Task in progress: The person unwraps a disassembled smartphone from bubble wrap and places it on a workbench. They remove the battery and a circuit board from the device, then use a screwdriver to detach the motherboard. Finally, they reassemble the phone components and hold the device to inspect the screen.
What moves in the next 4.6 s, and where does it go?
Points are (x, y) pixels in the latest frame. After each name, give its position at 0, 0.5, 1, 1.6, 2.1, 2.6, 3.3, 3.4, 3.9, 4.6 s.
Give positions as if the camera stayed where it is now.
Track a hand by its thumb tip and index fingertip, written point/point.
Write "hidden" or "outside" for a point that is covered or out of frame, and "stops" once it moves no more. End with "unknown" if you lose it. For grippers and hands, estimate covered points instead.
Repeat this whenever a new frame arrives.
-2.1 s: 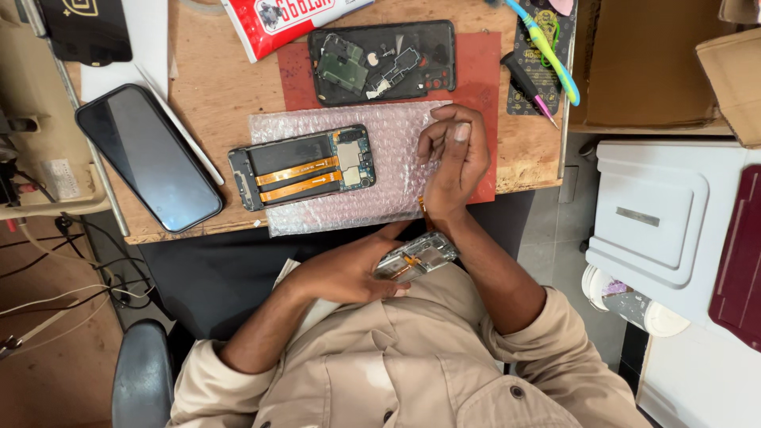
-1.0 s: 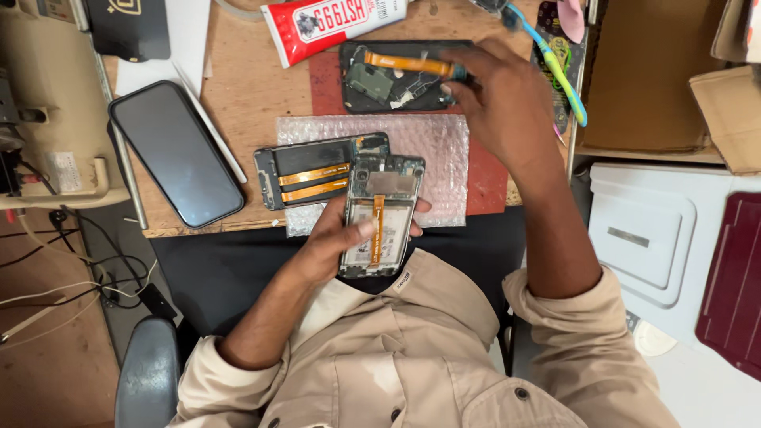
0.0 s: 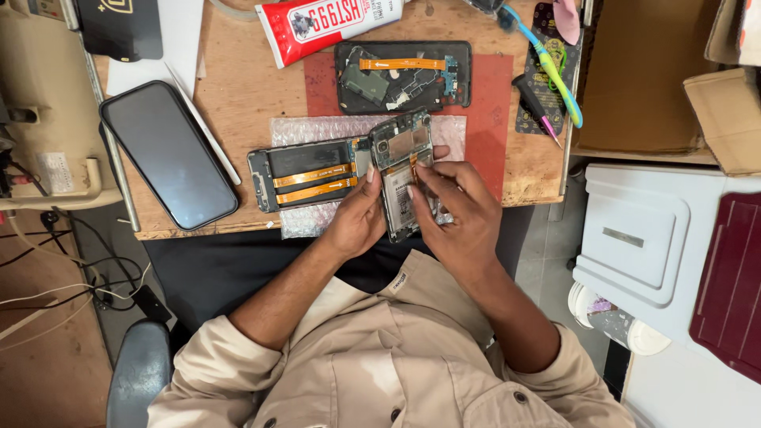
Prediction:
cracked-screen phone chassis with one orange ribbon: (402, 175) (402, 172) (407, 176) (403, 178) (404, 187) (401, 191) (407, 195) (409, 198) (418, 209) (423, 206)
silver-white phone battery: (403, 196) (408, 192) (412, 209) (434, 198) (468, 196) (513, 183) (498, 172) (504, 160) stops
left hand: (372, 169)/(412, 150) (373, 174)/(415, 155) (391, 193)/(409, 165) (389, 189)/(416, 157) (367, 178)/(421, 152) (362, 175)/(428, 158) (372, 187)/(431, 165) (374, 189)/(433, 170) (387, 198)/(426, 192) (393, 198)/(419, 199)
right hand: (412, 191)/(421, 160) (430, 211)/(420, 197) (406, 184)/(413, 181) (440, 175)/(443, 176) (504, 150)/(494, 154) (536, 137)/(536, 145) (487, 156)/(497, 139) (477, 164)/(492, 141) (434, 182)/(443, 151) (441, 178)/(441, 168)

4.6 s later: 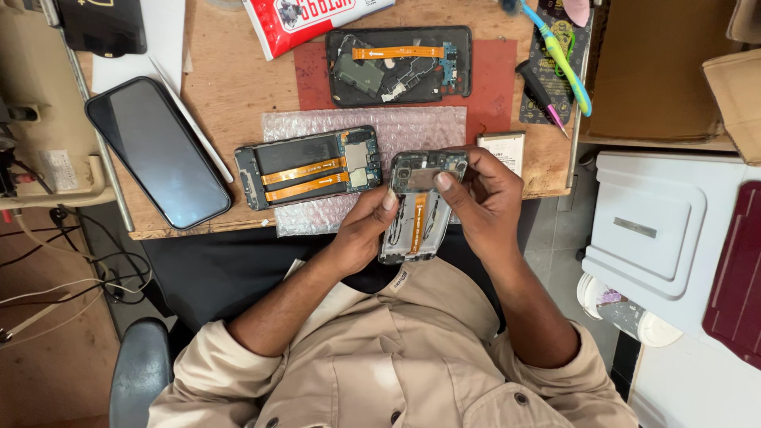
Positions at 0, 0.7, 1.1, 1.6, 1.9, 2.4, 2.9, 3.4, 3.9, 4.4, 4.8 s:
cracked-screen phone chassis with one orange ribbon: (421, 204) (387, 233) (326, 234) (323, 235) (328, 239) (365, 199) (497, 138) (469, 143) (427, 172) (441, 170) (446, 180)
black phone chassis with two orange ribbons: (308, 168) (308, 168) (308, 168) (308, 168) (308, 168) (308, 168) (319, 166) (318, 168) (232, 152) (284, 163) (334, 178)
phone motherboard with silver shields: (360, 159) (360, 159) (360, 159) (360, 159) (360, 159) (362, 161) (364, 163) (361, 166) (352, 158) (344, 149) (336, 142)
left hand: (390, 196)/(418, 196) (378, 191)/(394, 195) (332, 186)/(346, 215) (317, 188)/(346, 224) (337, 190)/(355, 229) (360, 190)/(358, 162) (342, 207)/(340, 137) (338, 212)/(357, 170) (168, 182)/(238, 113) (230, 183)/(298, 119) (361, 187)/(299, 117)
right hand: (439, 176)/(439, 166) (511, 169)/(471, 164) (479, 177)/(444, 177) (473, 178)/(440, 178) (469, 179)/(437, 180) (401, 232)/(403, 191) (512, 150)/(528, 124) (488, 155)/(498, 125) (459, 170)/(457, 144) (465, 160)/(465, 121) (440, 218)/(441, 129)

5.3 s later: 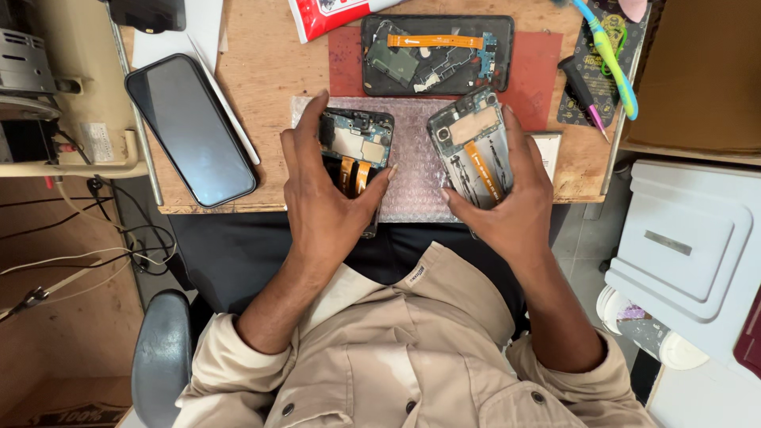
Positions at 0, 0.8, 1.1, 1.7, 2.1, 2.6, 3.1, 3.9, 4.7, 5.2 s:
cracked-screen phone chassis with one orange ribbon: (474, 152) (459, 156) (460, 156) (460, 152) stops
phone motherboard with silver shields: (358, 137) (361, 140) (343, 146) (335, 156) (332, 165) (334, 168) (343, 141) stops
left hand: (387, 171)/(317, 96) (379, 168)/(335, 108) (363, 168)/(326, 113) (361, 185)/(325, 123) (354, 195)/(321, 133) (361, 191)/(316, 137) (371, 170)/(326, 119) (316, 157)/(311, 150) (309, 163)/(308, 152) (317, 161)/(313, 156)
right hand: (447, 191)/(510, 108) (433, 197)/(491, 116) (433, 197)/(491, 114) (434, 193)/(494, 112) stops

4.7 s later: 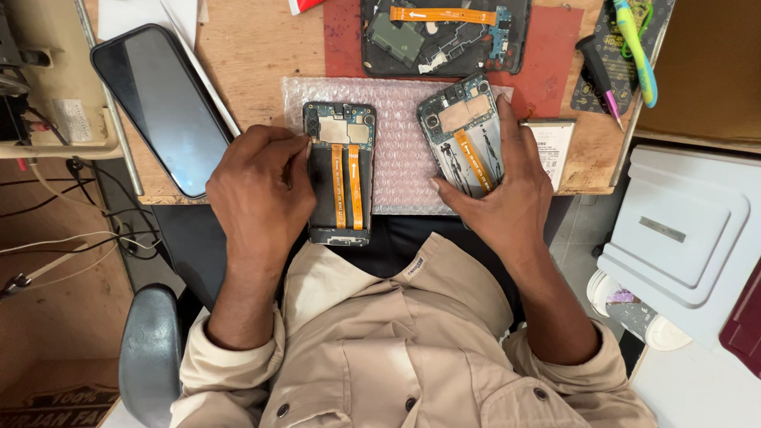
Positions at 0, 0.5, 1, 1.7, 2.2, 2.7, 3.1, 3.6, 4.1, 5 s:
cracked-screen phone chassis with one orange ribbon: (466, 138) (467, 140) (468, 140) (466, 139) (465, 139) (464, 139) (466, 138) (465, 139) (498, 127) (552, 123)
black phone chassis with two orange ribbons: (340, 174) (340, 174) (340, 174) (340, 174) (340, 174) (340, 174) (340, 174) (340, 174) (340, 174) (356, 171)
phone motherboard with silver shields: (342, 126) (342, 126) (342, 126) (342, 126) (342, 126) (342, 126) (342, 126) (342, 126) (342, 126) (377, 122)
left hand: (300, 150)/(299, 139) (310, 148)/(305, 143) (314, 152)/(306, 145) (299, 146)/(293, 140) (300, 142)/(292, 143) (296, 139)/(290, 140) (327, 147)/(291, 110) (370, 158)/(321, 92) (351, 216)/(308, 105) (336, 135)/(397, 101)
right hand: (437, 184)/(505, 97) (437, 185)/(506, 98) (437, 185)/(507, 101) (438, 185)/(506, 99) (436, 186)/(506, 98) (436, 186)/(504, 97) (436, 183)/(504, 96) (437, 185)/(506, 98) (461, 174)/(550, 90) (492, 156)/(597, 85)

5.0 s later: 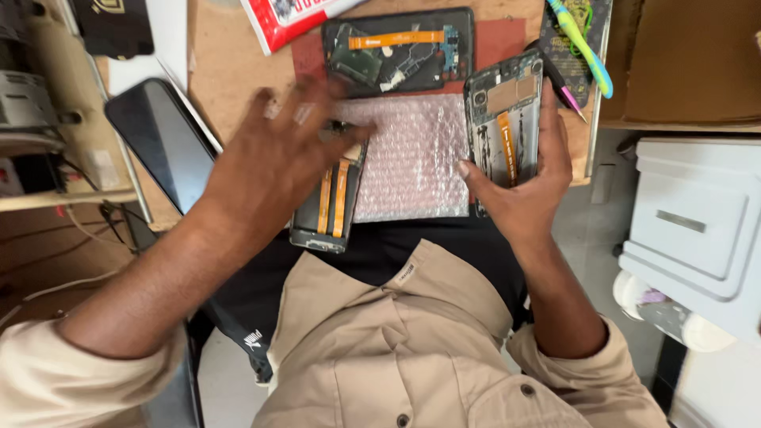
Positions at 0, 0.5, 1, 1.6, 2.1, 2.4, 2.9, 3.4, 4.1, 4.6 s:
cracked-screen phone chassis with one orange ribbon: (507, 128) (484, 131) (472, 134) (347, 183) (350, 174) (380, 169) (431, 145) (417, 162) hidden hidden
black phone chassis with two orange ribbons: (329, 188) (361, 160) (380, 179) (376, 179) stops
phone motherboard with silver shields: (347, 143) (311, 147) (336, 182) (332, 182) stops
left hand: (310, 158)/(362, 122) (304, 177)/(299, 118) (341, 218)/(328, 145) (332, 209)/(349, 212) (321, 216)/(338, 184) (308, 240)/(328, 200) (259, 249)/(269, 218) (256, 242)/(266, 214) (247, 232)/(257, 205) (243, 238)/(253, 210)
right hand: (459, 164)/(541, 91) (448, 168)/(525, 86) (443, 174)/(509, 88) (340, 223)/(362, 119) (344, 222)/(362, 127) (399, 184)/(359, 140) (500, 157)/(421, 87) (465, 183)/(389, 119) outside outside

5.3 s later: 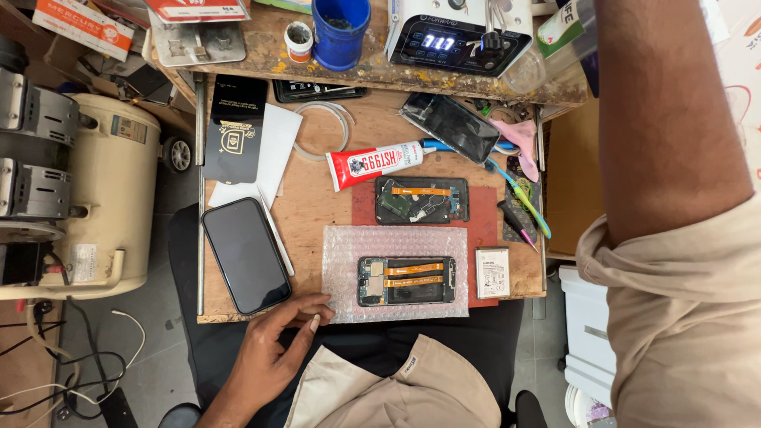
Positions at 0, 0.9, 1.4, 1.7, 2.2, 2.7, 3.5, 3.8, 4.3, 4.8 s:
black and pink precision screwdriver: (516, 224) (516, 224) (519, 222) (546, 220) (516, 263) (504, 272) (496, 275) (503, 269) stops
left hand: (312, 324)/(324, 299) (315, 328)/(324, 304) (383, 317)/(382, 262) (386, 316)/(387, 251) (383, 312)/(382, 252) (383, 315)/(382, 253) (383, 313)/(383, 253) (382, 311)/(381, 253) (407, 298)/(408, 266) (453, 285)/(459, 270)
right hand: (601, 36)/(621, 15) (519, 188)/(527, 181) (505, 221)/(512, 209) (534, 214)/(543, 205) (498, 269)/(552, 250) (481, 278)/(515, 265) (492, 278)/(496, 272) (498, 275)/(504, 257) (485, 276)/(495, 267) (478, 271)/(499, 260)

